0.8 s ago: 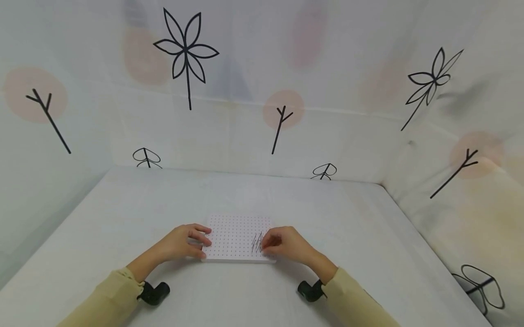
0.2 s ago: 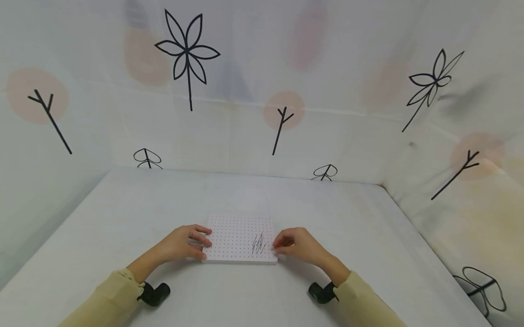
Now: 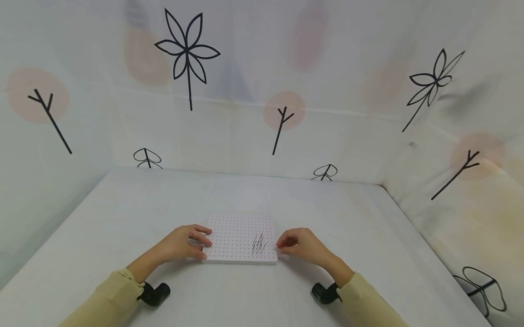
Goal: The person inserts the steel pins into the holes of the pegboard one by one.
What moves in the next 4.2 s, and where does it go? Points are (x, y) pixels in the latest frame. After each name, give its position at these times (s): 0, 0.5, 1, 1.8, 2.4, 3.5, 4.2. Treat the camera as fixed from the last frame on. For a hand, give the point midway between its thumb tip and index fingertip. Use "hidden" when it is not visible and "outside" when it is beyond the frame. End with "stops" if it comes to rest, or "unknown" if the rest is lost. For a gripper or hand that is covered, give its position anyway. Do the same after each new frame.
thin steel pin: (278, 249) (288, 247) (296, 247) (297, 249) (299, 239) (273, 241) (267, 241)
right hand: (286, 251) (298, 251) (306, 249) (307, 250) (305, 244) (284, 237) (277, 241)

